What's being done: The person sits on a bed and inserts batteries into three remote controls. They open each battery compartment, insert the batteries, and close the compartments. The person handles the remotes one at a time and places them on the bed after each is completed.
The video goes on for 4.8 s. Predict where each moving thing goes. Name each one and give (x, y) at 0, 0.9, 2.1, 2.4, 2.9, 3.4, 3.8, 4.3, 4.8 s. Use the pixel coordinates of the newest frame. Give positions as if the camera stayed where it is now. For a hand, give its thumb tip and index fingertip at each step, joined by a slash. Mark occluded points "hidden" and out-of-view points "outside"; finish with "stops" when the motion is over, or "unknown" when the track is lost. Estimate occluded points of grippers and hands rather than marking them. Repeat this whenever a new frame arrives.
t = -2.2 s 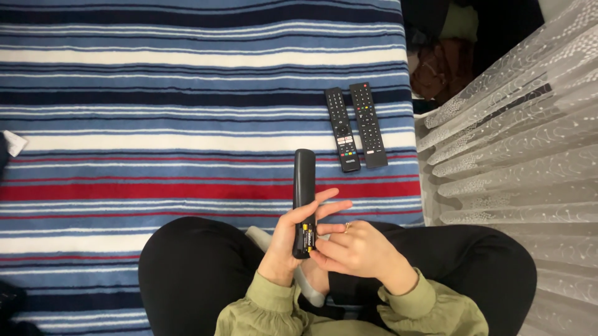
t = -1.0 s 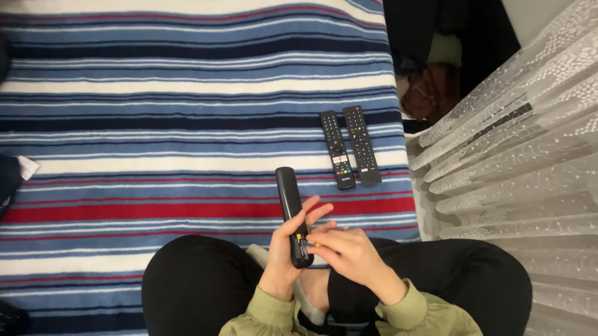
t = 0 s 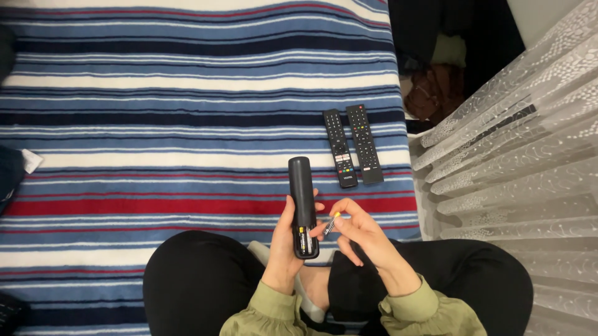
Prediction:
rounded black remote: (303, 207) (300, 201) (309, 199) (315, 203) (305, 199) (309, 198) (311, 199) (314, 200) (318, 201)
black and yellow battery: (332, 223) (310, 235) (314, 234) (318, 239) (316, 227) hidden hidden hidden hidden
black battery cover: (359, 251) hidden hidden (346, 250) (335, 217) (312, 229) stops
left hand: (288, 196)/(316, 190) (289, 197)/(318, 200) (298, 198)/(326, 206) (308, 202)/(324, 198) (297, 198)/(314, 195) (299, 197)/(311, 192) (299, 198)/(318, 199) (303, 199)/(320, 198) (306, 198)/(327, 209)
right hand: (337, 217)/(330, 213) (311, 248)/(311, 242) (309, 246)/(333, 228) (324, 222)/(335, 221) (345, 219)/(341, 212) (314, 252)/(312, 236) (311, 253)/(308, 234) (316, 249)/(308, 232) (322, 247)/(313, 235)

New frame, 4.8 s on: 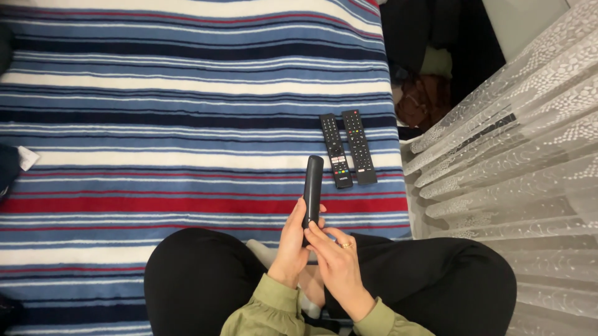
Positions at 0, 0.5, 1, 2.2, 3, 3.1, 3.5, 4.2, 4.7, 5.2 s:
rounded black remote: (312, 201) (310, 199) (317, 210) (295, 200) (312, 209) (311, 209) (314, 211) (313, 211) (312, 210) (306, 208)
black Vestel remote with white buttons: (335, 151) (335, 151) (335, 151) (327, 146) (346, 207) (345, 208) (344, 210) (343, 210) (342, 208) (328, 208)
left hand: (300, 197)/(321, 209) (300, 198)/(312, 196) (323, 213)/(326, 201) (297, 197)/(299, 186) (319, 220)/(324, 198) (318, 220)/(323, 197) (317, 218)/(326, 198) (316, 217)/(324, 201) (317, 217)/(324, 203) (314, 209)/(309, 187)
right hand: (316, 245)/(307, 233) (310, 243)/(306, 228) (317, 233)/(318, 216) (321, 168)/(338, 150) (343, 219)/(336, 205) (344, 220)/(338, 205) (341, 222)/(332, 204) (338, 225)/(329, 206) (340, 222)/(331, 206) (328, 218)/(330, 213)

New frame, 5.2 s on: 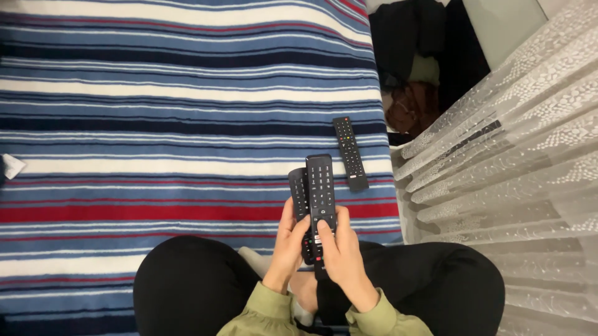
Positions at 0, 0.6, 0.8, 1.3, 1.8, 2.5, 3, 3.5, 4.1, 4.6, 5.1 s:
rounded black remote: (301, 214) (288, 213) (286, 215) (297, 225) (298, 226) (300, 227) (307, 226) (308, 201) (310, 202) stops
black Vestel remote with white buttons: (322, 214) (310, 210) (309, 210) (321, 224) (324, 227) (319, 233) (320, 218) (318, 198) (319, 200) (316, 204) (320, 207)
flat black remote with red power button: (350, 154) (350, 156) (343, 169) (346, 220) (352, 224) (336, 233) (337, 226) (331, 200) (328, 203) (328, 207) (333, 207)
left hand: (308, 215)/(304, 193) (310, 207)/(305, 204) (308, 208)/(304, 204) (323, 224)/(315, 218) (325, 229)/(317, 221) (318, 227)/(316, 218) (319, 222)/(315, 208) (311, 189)/(305, 182) (315, 201)/(302, 195) (316, 204)/(308, 198) (317, 206)/(311, 200)
right hand: (323, 223)/(325, 218) (341, 170)/(362, 158) (332, 180)/(341, 170) (345, 232)/(342, 217) (345, 235)/(343, 214) (340, 240)/(334, 209) (318, 241)/(326, 209) (315, 207)/(322, 193) (312, 209)/(326, 203) (324, 207)/(328, 199) (329, 205)/(330, 196)

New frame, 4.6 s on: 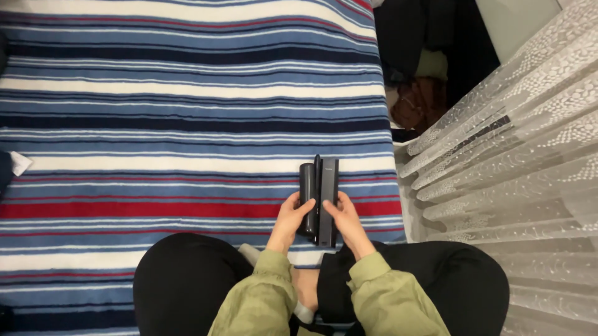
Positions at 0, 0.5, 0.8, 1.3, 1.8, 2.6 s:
rounded black remote: (307, 199) (310, 201) (303, 200) (304, 198) (303, 205) (295, 204)
flat black remote with red power button: (328, 202) (333, 201) (326, 200) (327, 201) (343, 204) (347, 208)
left hand: (316, 199)/(309, 192) (318, 201)/(311, 194) (323, 200)/(317, 197) (330, 201)/(319, 196) (328, 208)/(323, 202) (324, 220)/(315, 196)
right hand: (324, 201)/(329, 194) (330, 199)/(331, 191) (320, 201)/(324, 187) (324, 194)/(332, 179) (332, 194)/(332, 195) (339, 196)/(335, 195)

